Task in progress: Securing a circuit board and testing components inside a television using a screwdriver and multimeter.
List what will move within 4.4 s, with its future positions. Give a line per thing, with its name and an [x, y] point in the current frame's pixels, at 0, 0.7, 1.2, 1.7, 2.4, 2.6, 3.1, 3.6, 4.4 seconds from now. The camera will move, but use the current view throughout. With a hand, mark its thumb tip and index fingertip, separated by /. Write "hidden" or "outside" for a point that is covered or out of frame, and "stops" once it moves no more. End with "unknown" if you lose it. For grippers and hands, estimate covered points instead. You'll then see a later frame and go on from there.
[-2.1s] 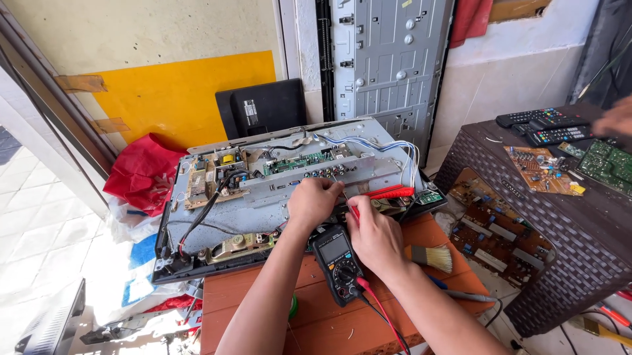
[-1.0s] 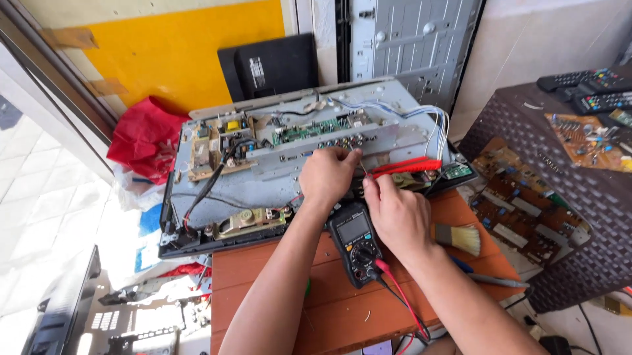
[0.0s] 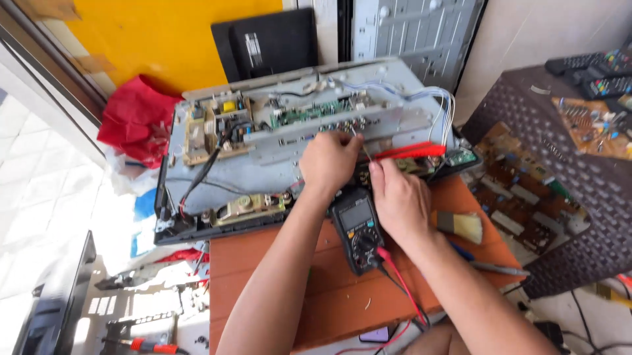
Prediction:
left hand: [357, 140]/[354, 153] [337, 129]/[335, 111] [344, 134]/[341, 119] [344, 134]/[340, 122] stops
right hand: [374, 169]/[379, 170] [368, 174]/[378, 165] [375, 173]/[383, 161] [370, 171]/[379, 165] [370, 165]/[361, 174] [368, 170]/[371, 163] [379, 156]/[368, 154] [379, 153]/[369, 153] [370, 170]/[364, 157]

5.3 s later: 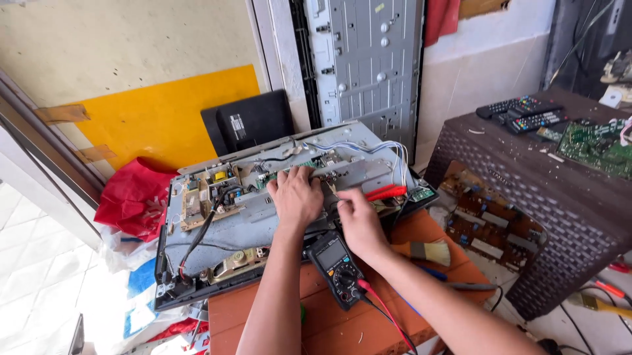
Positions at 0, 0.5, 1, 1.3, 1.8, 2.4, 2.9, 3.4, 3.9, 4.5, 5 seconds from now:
right hand: [340, 203]/[337, 196] [338, 216]/[335, 208] [342, 210]/[333, 196] [350, 196]/[343, 191] [341, 202]/[337, 198] [344, 199]/[337, 196] [343, 208]/[340, 203] [339, 205]/[334, 196] [345, 194]/[340, 192] [346, 194]/[340, 191] [339, 201]/[336, 196]

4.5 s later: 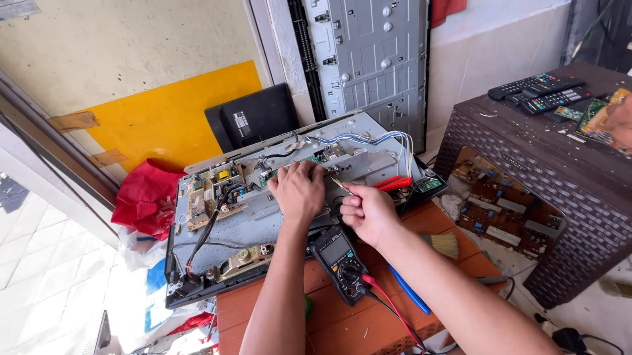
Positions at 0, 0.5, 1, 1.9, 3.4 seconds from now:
right hand: [350, 186]/[344, 182] [343, 193]/[340, 188] [345, 201]/[342, 195] [344, 187]/[338, 187] [345, 184]/[344, 185]

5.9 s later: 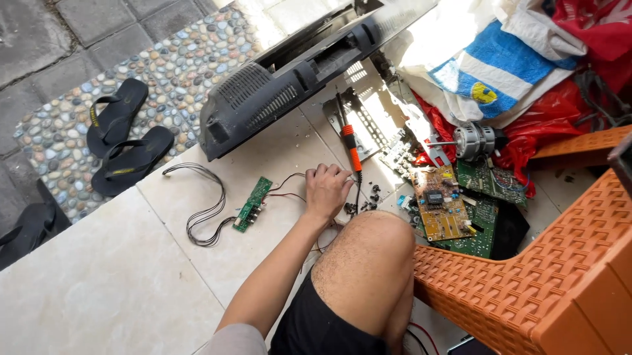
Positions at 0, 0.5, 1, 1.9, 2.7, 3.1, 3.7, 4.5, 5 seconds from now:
left hand: [351, 182]/[348, 175] [349, 192]/[349, 186] [394, 179]/[389, 186] outside outside outside outside outside outside

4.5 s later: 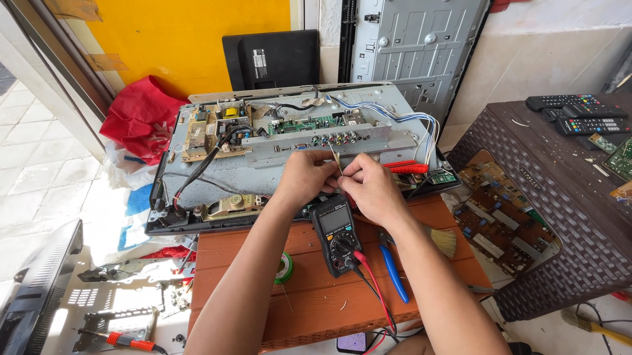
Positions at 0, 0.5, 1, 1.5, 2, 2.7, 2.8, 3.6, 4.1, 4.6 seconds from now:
red-handled screwdriver with taped shaft: [341, 172] [340, 177] [340, 177] [338, 173] [337, 170] [340, 177] [338, 181] [344, 185] [342, 175] [339, 180]
black digital multimeter: [337, 235] [337, 235] [337, 235] [337, 235] [337, 235] [340, 236] [332, 239] [314, 244] stops
left hand: [331, 165]/[333, 157] [331, 162]/[332, 157] [330, 162]/[330, 158] [331, 162]/[329, 158] [330, 162]/[327, 158] [332, 221]/[321, 207] [325, 221]/[323, 208] [314, 238]/[318, 207] [339, 170]/[329, 183] [337, 175]/[335, 182]

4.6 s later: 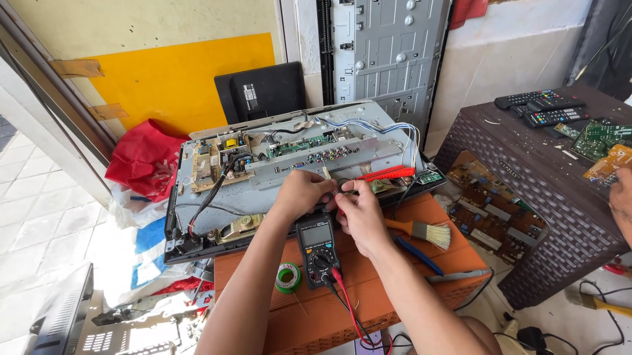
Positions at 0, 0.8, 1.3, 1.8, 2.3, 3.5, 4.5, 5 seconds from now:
right hand: [340, 195]/[343, 188] [341, 198]/[337, 195] [331, 206]/[335, 195] [339, 201]/[337, 194] [339, 199]/[336, 193] [339, 198]/[335, 198] [343, 193]/[330, 204] [334, 192]/[333, 197]

